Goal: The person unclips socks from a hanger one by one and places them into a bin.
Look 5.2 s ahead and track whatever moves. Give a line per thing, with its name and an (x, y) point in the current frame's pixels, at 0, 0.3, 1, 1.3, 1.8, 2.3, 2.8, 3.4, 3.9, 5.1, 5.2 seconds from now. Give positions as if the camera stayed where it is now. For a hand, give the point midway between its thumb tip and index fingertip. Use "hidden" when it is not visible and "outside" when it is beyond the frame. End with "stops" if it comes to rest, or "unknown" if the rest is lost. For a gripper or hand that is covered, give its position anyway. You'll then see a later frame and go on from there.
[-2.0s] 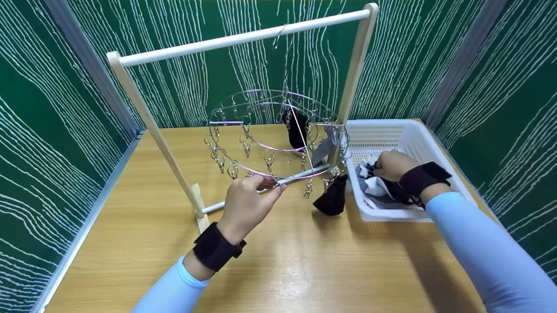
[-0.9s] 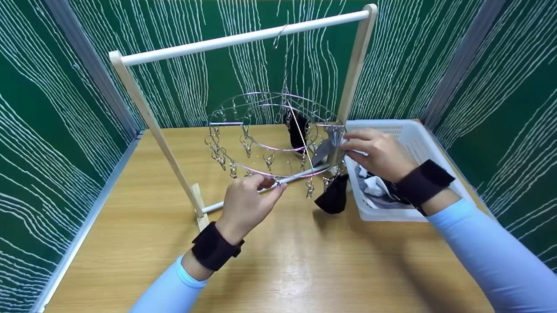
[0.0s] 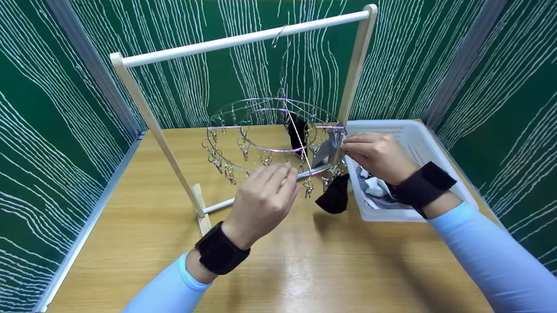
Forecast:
left hand: (306, 173) (299, 172) (274, 167) (263, 163) (250, 157) (250, 160) (296, 189) (304, 185) stops
right hand: (353, 149) (353, 151) (351, 151) (351, 157) (345, 162) (341, 162) (340, 162) (340, 163) (340, 163) (329, 202) (324, 203)

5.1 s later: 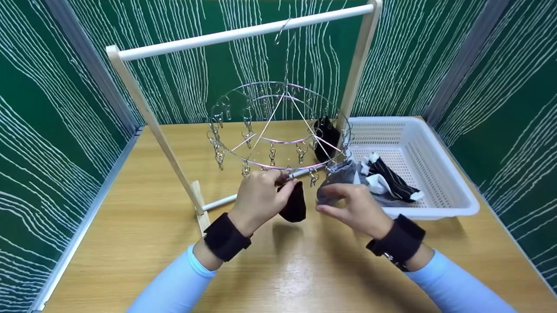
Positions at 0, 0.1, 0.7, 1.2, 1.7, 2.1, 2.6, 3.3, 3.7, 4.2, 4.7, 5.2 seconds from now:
black sock: (294, 204) (294, 204) (294, 202) (296, 208) (296, 211) (307, 221) (325, 213) (375, 169) (391, 149) (404, 153) (390, 171) (386, 182)
right hand: (330, 199) (325, 201) (304, 205) (305, 209) (307, 213) (315, 209) (333, 197) (382, 153) (403, 135) (415, 139) (405, 162) (393, 172)

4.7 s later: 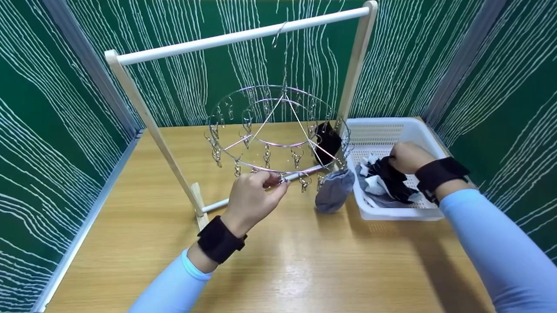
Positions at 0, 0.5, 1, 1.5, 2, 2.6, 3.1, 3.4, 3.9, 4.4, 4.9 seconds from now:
black sock: (389, 172) (385, 183) (381, 179) stops
left hand: (294, 181) (292, 182) (290, 181) (286, 181) (289, 188) (296, 169) (271, 166) (261, 160) (251, 154) (259, 164) (291, 184)
right hand: (404, 163) (392, 173) (378, 144) (356, 146) (353, 145) (348, 147) (337, 157) (333, 160) stops

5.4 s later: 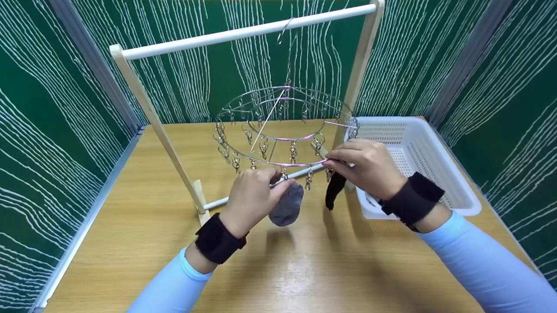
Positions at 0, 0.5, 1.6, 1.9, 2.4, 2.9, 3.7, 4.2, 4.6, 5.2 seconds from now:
gray sock: (287, 206) (287, 206) (287, 206) (289, 206) (292, 211) (292, 211) (300, 216) (313, 216) (343, 208) (384, 164)
right hand: (337, 159) (340, 162) (314, 204) (304, 208) (307, 206) (308, 207) (319, 215) (331, 213) (360, 193) (403, 150)

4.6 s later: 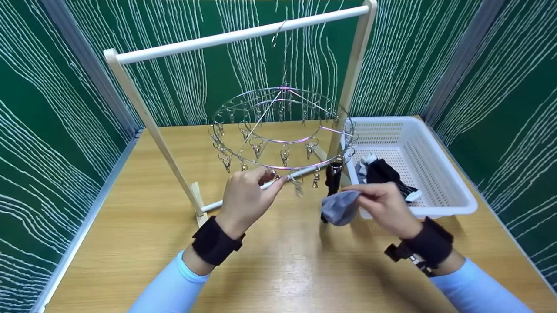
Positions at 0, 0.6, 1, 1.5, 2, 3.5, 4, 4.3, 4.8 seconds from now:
gray sock: (340, 208) (380, 163) (395, 149) (383, 161) (369, 177) stops
left hand: (291, 178) (291, 179) (291, 179) (290, 179) (289, 179) (286, 185) (292, 177) (310, 173) (287, 165)
right hand: (357, 192) (399, 149) (411, 134) (400, 149) (387, 173) (355, 146) (356, 145) (355, 147) (350, 151)

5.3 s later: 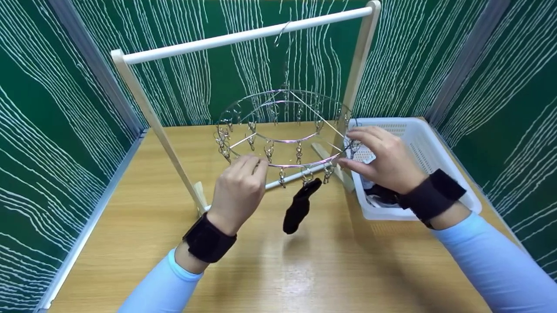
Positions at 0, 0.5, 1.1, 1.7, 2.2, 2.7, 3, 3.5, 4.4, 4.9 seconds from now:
left hand: (274, 161) (265, 160) (290, 178) (301, 184) (303, 183) (302, 183) (302, 183) (301, 181) (297, 183) (293, 182)
right hand: (354, 147) (349, 155) (345, 161) (346, 160) (347, 161) (353, 178) (336, 199) (310, 204) (304, 205) (311, 211)

